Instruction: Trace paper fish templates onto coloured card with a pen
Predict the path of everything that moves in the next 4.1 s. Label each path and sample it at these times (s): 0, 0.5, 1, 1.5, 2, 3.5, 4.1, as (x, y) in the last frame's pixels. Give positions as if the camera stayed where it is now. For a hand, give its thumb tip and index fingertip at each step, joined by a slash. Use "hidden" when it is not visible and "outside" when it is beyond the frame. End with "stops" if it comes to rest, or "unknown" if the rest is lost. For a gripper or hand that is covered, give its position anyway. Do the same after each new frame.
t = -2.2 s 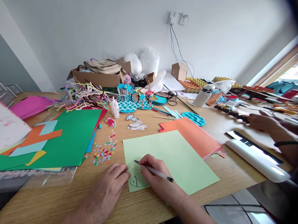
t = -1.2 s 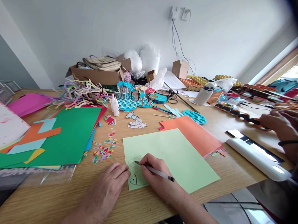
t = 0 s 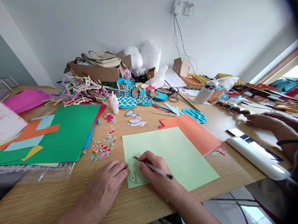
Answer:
right hand: (143, 163)/(140, 164) (146, 169)/(143, 170) (143, 164)/(140, 164) (143, 164)/(141, 165) (145, 170)/(143, 171) (145, 165)/(142, 166) (144, 167)/(140, 167)

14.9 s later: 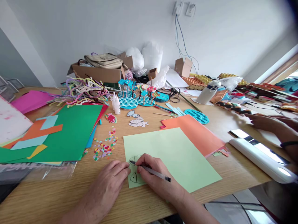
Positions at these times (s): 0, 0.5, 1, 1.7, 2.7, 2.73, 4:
grey pen with black ends: (151, 171) (152, 171) (151, 171) (151, 171) (156, 168) (158, 168) (209, 159)
left hand: (122, 172)/(133, 171) (121, 173)/(133, 171) (121, 173)/(133, 170) (120, 174)/(133, 171) (122, 173)/(134, 172) (122, 173)/(134, 172) (108, 180)/(111, 162)
right hand: (141, 169)/(138, 169) (141, 169)/(138, 169) (141, 168)/(138, 169) (141, 169)/(138, 169) (144, 166)/(141, 166) (146, 165)/(143, 165) (198, 158)/(199, 151)

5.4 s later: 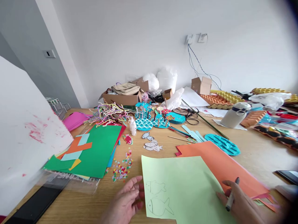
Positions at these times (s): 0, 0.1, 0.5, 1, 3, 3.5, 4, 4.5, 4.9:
grey pen with black ends: (233, 194) (233, 194) hidden hidden hidden (275, 176) (271, 172) (266, 169) (211, 166)
light green card with fish outlines: (182, 189) (181, 188) (185, 186) (183, 186) (241, 144) (212, 165) (215, 169) stops
left hand: (139, 190)/(143, 179) (142, 193)/(147, 179) (154, 191)/(156, 175) (156, 182)/(143, 160) (196, 138)/(215, 142) (180, 170)/(180, 164) (181, 176)/(172, 167) (181, 180)/(180, 173) (188, 198)/(197, 200)

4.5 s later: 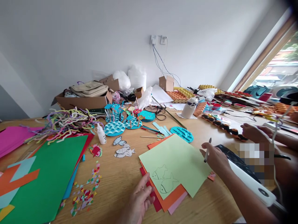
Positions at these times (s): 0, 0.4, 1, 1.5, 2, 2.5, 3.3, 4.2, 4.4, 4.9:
grey pen with black ends: (208, 150) (172, 164) (131, 175) (130, 164) (123, 166) (125, 167) (120, 172) (117, 177) stops
left hand: (149, 185)/(150, 175) (155, 205)/(162, 203) (129, 198)/(134, 201) (123, 196)/(124, 204) (122, 186)/(123, 197) (122, 191)/(120, 200) (71, 193)/(77, 177) (61, 202)/(67, 180) (58, 202)/(64, 181) (54, 201)/(62, 182)
right hand: (201, 150)/(201, 148) (170, 159)/(162, 155) (134, 169)/(122, 163) (132, 161)/(123, 154) (124, 166)/(112, 158) (119, 170)/(118, 176) (118, 179)/(115, 182) (116, 183)/(118, 190) stops

